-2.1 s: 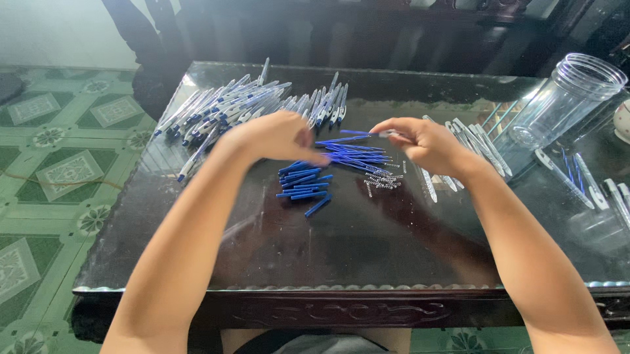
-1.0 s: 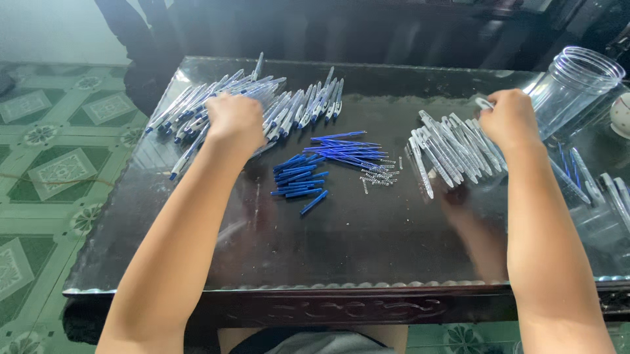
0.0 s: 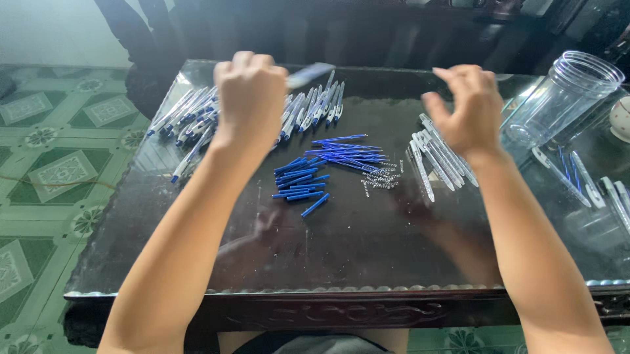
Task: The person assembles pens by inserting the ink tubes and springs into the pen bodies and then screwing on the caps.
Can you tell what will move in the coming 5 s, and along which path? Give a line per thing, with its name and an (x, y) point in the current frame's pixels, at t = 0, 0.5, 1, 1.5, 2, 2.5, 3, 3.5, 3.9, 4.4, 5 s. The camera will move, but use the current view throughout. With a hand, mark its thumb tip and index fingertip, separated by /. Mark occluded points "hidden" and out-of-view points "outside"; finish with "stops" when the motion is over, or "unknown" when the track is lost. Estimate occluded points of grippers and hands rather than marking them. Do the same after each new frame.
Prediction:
clear pen body: (305, 76) (366, 140) (382, 140) (389, 142) (409, 159) (464, 112) (468, 121) hidden hidden hidden hidden
clear pen body: hidden hidden hidden hidden hidden hidden hidden (366, 130) (373, 131) (375, 141) (392, 133)
dark blue pen cap: hidden hidden hidden hidden hidden hidden hidden hidden (353, 130) (347, 140) (313, 174)
left hand: (259, 94)/(275, 88) (354, 126)/(331, 143) (307, 154)/(303, 154) (338, 144)/(331, 131) (324, 140)/(321, 136) (289, 130)/(271, 112) (267, 125)/(265, 125) (351, 117)/(348, 128) (359, 125)/(339, 133) (334, 141)/(326, 154) (310, 182)/(289, 174)
right hand: (429, 92)/(436, 69) (366, 145)/(364, 139) (384, 147)/(365, 138) (391, 145)/(370, 141) (411, 162)/(398, 162) (470, 114)/(469, 110) (455, 125)/(464, 120) (359, 140)/(359, 122) (380, 130)/(376, 130) (384, 143)/(358, 133) (398, 138)/(376, 134)

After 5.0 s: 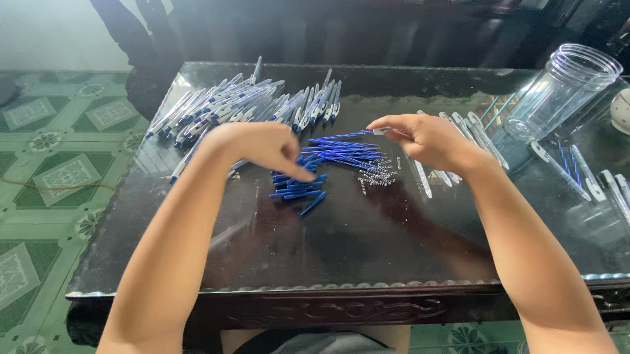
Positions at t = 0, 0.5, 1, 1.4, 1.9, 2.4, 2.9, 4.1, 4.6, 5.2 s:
clear pen body: (386, 131) (396, 144) (439, 120) (457, 116) hidden hidden hidden hidden hidden hidden
clear pen body: hidden hidden hidden hidden (369, 116) (356, 138) (383, 134) (422, 148) (461, 116) hidden
left hand: (305, 182)/(285, 175) (329, 138)/(327, 141) (304, 123)/(293, 108) (309, 132)/(294, 123) (328, 109)/(320, 111) (349, 145)/(327, 151) (292, 166)/(279, 172) (315, 123)/(306, 111) (310, 111)/(302, 102) (324, 118)/(322, 128)
right hand: (392, 136)/(370, 132) (388, 148)/(373, 147) (439, 121)/(436, 120) (457, 124)/(456, 113) (374, 124)/(376, 81) (361, 149)/(346, 134) (387, 137)/(364, 127) (422, 156)/(411, 147) (457, 125)/(459, 124) (356, 131)/(359, 108)

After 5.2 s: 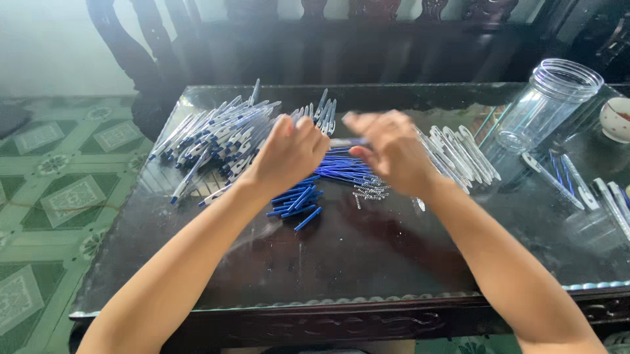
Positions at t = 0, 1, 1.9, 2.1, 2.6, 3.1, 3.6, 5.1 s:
clear pen body: (345, 143) (359, 153) (356, 164) (349, 166) (383, 159) (396, 173) (407, 160) hidden
thin blue ink tube: hidden (324, 150) hidden hidden (337, 157) (332, 158) hidden hidden
left hand: (314, 137)/(313, 146) (295, 159)/(284, 178) (345, 172)/(345, 175) (345, 174)/(346, 174) (319, 161)/(320, 163) (314, 161)/(313, 158) (267, 142)/(261, 141) (315, 159)/(316, 168)
right hand: (346, 148)/(349, 126) (374, 157)/(347, 148) (361, 166)/(350, 163) (362, 164)/(349, 164) (385, 167)/(360, 153) (398, 181)/(382, 170) (411, 168)/(398, 158) (338, 168)/(336, 166)

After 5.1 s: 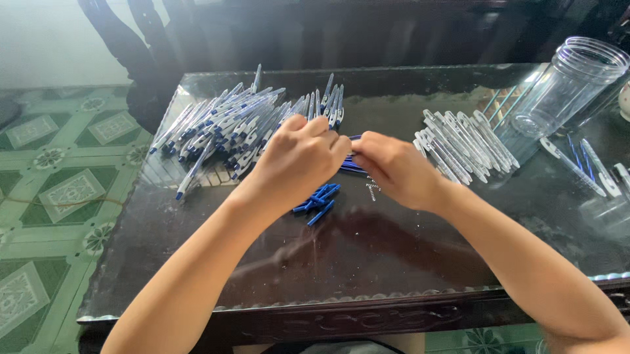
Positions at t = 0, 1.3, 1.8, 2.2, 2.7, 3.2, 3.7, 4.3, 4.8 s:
clear pen body: (352, 145) (363, 153) (350, 150) (394, 128) (397, 130) (413, 151) (392, 148) (411, 134) (426, 130)
thin blue ink tube: hidden hidden hidden (353, 127) (355, 132) (340, 142) (352, 147) hidden hidden
left hand: (326, 150)/(328, 159) (345, 159)/(335, 168) (346, 158)/(333, 174) (295, 159)/(293, 172) (319, 184)/(305, 157) (321, 146)/(313, 151) (335, 149)/(333, 151) (306, 132)/(305, 120) (296, 148)/(282, 133)
right hand: (351, 159)/(348, 157) (364, 162)/(345, 152) (357, 157)/(349, 147) (385, 135)/(376, 128) (390, 136)/(378, 132) (408, 159)/(396, 156) (381, 156)/(383, 159) (413, 148)/(409, 138) (418, 139)/(417, 123)

